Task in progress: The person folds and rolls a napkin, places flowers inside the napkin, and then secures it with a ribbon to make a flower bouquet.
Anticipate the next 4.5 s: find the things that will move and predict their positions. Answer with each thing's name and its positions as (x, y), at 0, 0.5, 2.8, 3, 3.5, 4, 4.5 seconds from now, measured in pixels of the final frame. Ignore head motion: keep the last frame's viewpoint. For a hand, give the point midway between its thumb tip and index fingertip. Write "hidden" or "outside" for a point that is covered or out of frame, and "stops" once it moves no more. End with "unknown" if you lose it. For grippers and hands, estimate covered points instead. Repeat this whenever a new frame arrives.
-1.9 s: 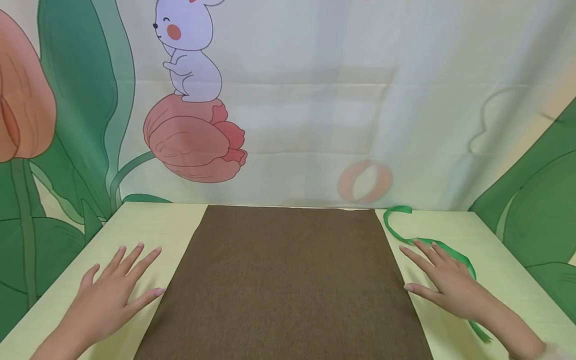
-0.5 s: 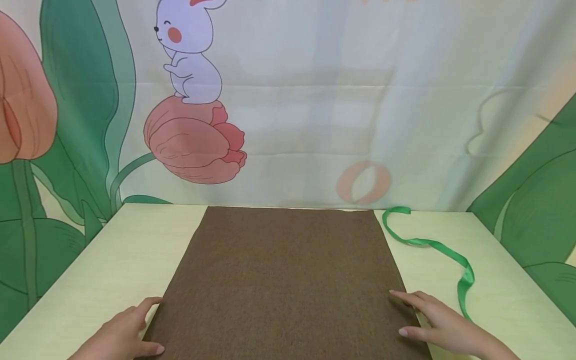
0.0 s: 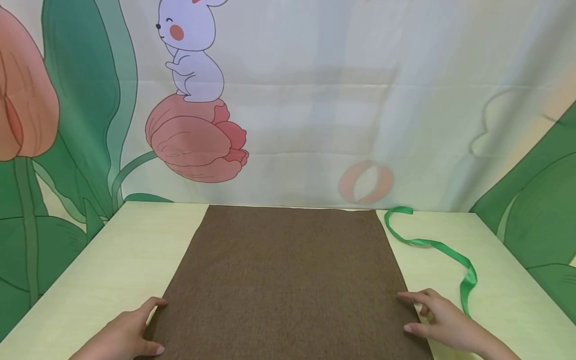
left hand: (178, 314) (178, 320) outside outside (163, 349) (202, 316) (222, 291)

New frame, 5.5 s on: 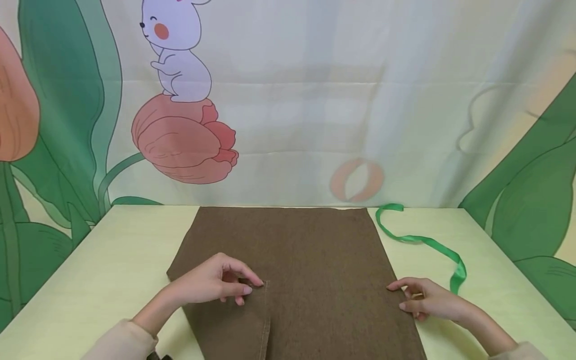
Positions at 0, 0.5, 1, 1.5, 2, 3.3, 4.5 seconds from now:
brown cloth napkin: (289, 284) (297, 282) (306, 281) (310, 281) (310, 281) (309, 280) (301, 283)
left hand: (259, 280) (297, 267) (324, 253) (334, 252) (330, 257) (241, 244) (222, 270)
right hand: (385, 288) (384, 289) (383, 289) (384, 289) (384, 289) (383, 290) (373, 276)

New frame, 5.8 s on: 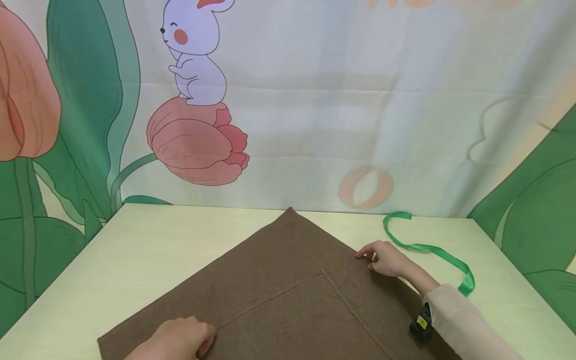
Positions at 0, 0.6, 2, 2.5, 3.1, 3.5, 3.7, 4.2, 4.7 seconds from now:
left hand: (213, 349) (215, 328) (234, 316) (232, 319) (228, 318) (224, 310) (224, 304) (225, 290) (226, 272)
right hand: (358, 254) (370, 264) (368, 315) (359, 315) (353, 302) (345, 287) (342, 281) (338, 266) (334, 251)

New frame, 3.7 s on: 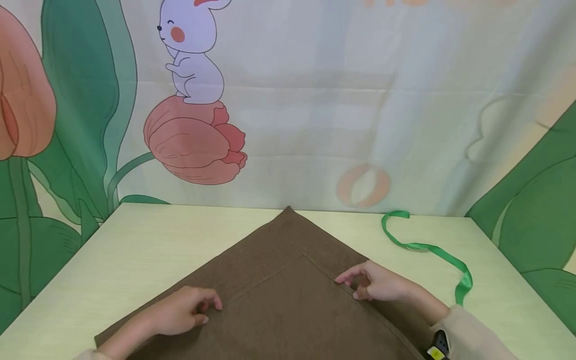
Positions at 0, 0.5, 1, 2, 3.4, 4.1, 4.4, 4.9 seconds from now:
brown cloth napkin: (285, 299) (287, 298) (287, 297) (288, 299) (288, 294) (288, 286) stops
left hand: (222, 304) (223, 290) (224, 272) (226, 271) (219, 275) (219, 255) (221, 250) (221, 251)
right hand: (340, 280) (336, 265) (332, 250) (340, 242) (323, 240) (317, 222) stops

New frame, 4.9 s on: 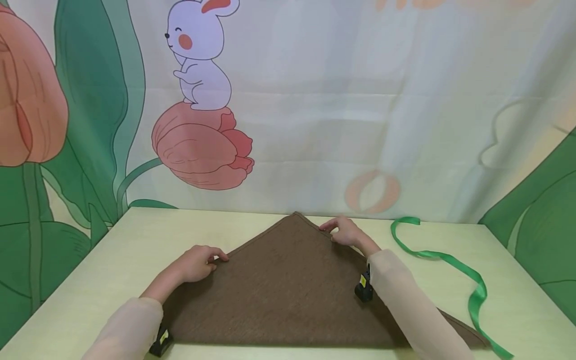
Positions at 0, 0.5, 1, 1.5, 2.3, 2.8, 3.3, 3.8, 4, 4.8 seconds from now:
left hand: (227, 257) (223, 261) (208, 271) (187, 284) (159, 301) (147, 308) (139, 312) (137, 312) (140, 310) (227, 305)
right hand: (326, 228) (328, 232) (348, 248) (375, 267) (426, 304) (447, 319) (452, 323) (457, 323) (455, 320) (356, 307)

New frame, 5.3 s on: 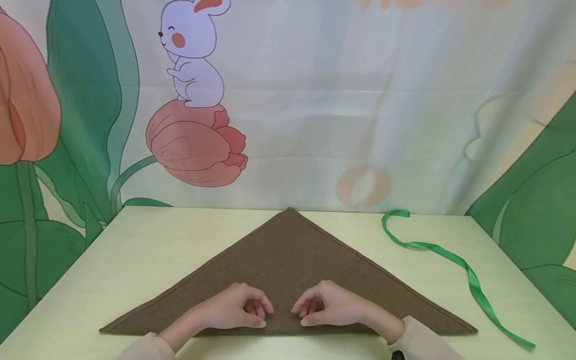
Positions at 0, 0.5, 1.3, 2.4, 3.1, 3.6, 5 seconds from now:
left hand: (270, 308) (281, 318) (244, 320) (282, 320) (250, 320) (210, 319) (145, 314)
right hand: (298, 307) (291, 318) (340, 318) (292, 321) (331, 319) (377, 318) (445, 315)

